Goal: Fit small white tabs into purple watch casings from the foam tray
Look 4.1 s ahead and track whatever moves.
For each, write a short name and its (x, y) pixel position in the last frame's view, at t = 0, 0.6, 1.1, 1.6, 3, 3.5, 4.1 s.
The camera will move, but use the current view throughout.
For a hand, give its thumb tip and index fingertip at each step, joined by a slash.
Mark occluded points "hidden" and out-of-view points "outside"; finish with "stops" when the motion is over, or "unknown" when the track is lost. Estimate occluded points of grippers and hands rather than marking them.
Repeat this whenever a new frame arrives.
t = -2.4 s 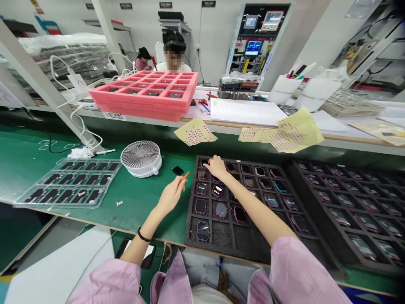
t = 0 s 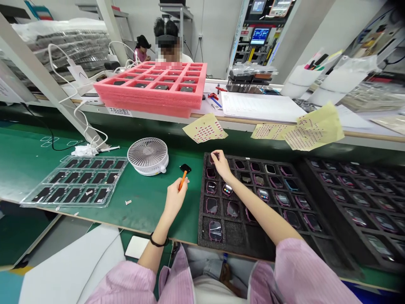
orange pry tool: (182, 180) (185, 189) (187, 187) (204, 181) (205, 180) (183, 175) (184, 187)
purple watch casing: hidden (225, 163) (213, 158) (210, 175) (211, 178) (217, 163) (227, 162)
left hand: (189, 179)/(186, 191) (187, 190)/(185, 196) (188, 188)/(190, 192) (204, 182)/(204, 192) (203, 182)/(203, 192) (191, 177)/(188, 187) (188, 187)/(187, 192)

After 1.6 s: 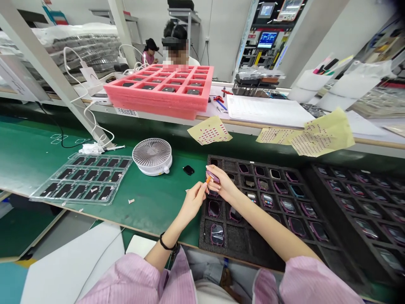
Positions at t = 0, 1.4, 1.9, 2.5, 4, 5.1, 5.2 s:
orange pry tool: (207, 182) (209, 182) (186, 176) (187, 188) (220, 182) (215, 189) (217, 192)
purple watch casing: (213, 177) (214, 180) (221, 165) (231, 164) stops
purple watch casing: (244, 169) (244, 169) (244, 169) (244, 168) (226, 179) (245, 167) (245, 167)
left hand: (207, 184)/(207, 193) (207, 183)/(206, 194) (194, 178)/(190, 188) (191, 188)/(189, 193) (220, 182)/(219, 195) (216, 194)/(219, 189) (217, 193)/(221, 187)
right hand: (207, 167)/(210, 172) (208, 168)/(213, 179) (219, 161)/(219, 160) (242, 163)/(246, 165) (219, 168)/(223, 178) (267, 179)/(262, 172) (281, 193)/(275, 184)

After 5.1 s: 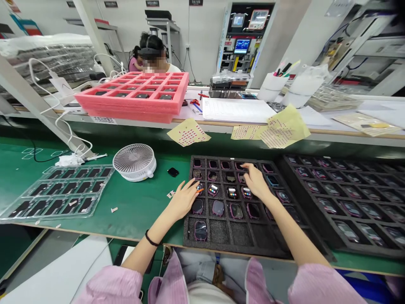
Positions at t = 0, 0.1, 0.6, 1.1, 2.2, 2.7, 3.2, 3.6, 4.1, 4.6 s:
orange pry tool: (197, 188) (199, 191) (194, 192) (199, 189) (186, 194) (179, 195) (172, 201) (205, 192) (207, 191) (196, 186)
purple watch casing: (239, 165) (239, 165) (239, 165) (239, 165) (239, 165) (239, 165) (239, 166) (216, 177) (213, 186) (209, 187)
left hand: (197, 193)/(201, 188) (199, 192)/(203, 186) (195, 197)/(198, 193) (200, 192)/(202, 185) (184, 201)/(191, 195) (175, 201)/(183, 195) (173, 201)/(178, 196) (202, 194)/(206, 205) (207, 192)/(210, 207) (203, 187)/(203, 198)
right hand: (244, 173)/(240, 167) (257, 185)/(252, 177) (284, 209)/(278, 204) (285, 204)/(280, 199) (267, 194)/(261, 190) (267, 191)/(264, 188) (234, 160)/(239, 164) (215, 169)/(214, 170) (206, 175)/(208, 181) (204, 176)/(205, 182)

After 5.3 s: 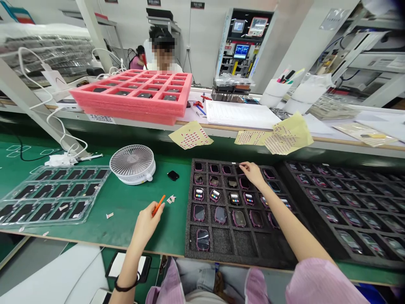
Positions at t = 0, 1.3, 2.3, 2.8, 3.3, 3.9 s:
orange pry tool: (159, 204) (228, 197) (227, 198) (216, 200) (171, 196) (165, 201)
pale gold watch casing: hidden (234, 191) (233, 194) (227, 199) (256, 167) (256, 172)
left hand: (165, 204)/(159, 216) (226, 198)/(226, 212) (227, 198)/(225, 213) (227, 199)/(221, 208) (179, 196)/(171, 208) (169, 199)/(168, 208)
right hand: (242, 164)/(242, 167) (231, 179)/(233, 186) (228, 180)/(230, 189) (222, 188)/(222, 193) (250, 162)/(253, 165) (265, 169)/(270, 172)

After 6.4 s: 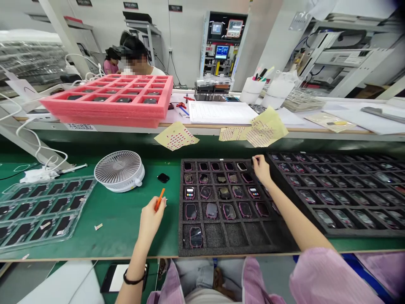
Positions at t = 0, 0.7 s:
right hand: (252, 156)/(252, 159) (254, 171)/(263, 177)

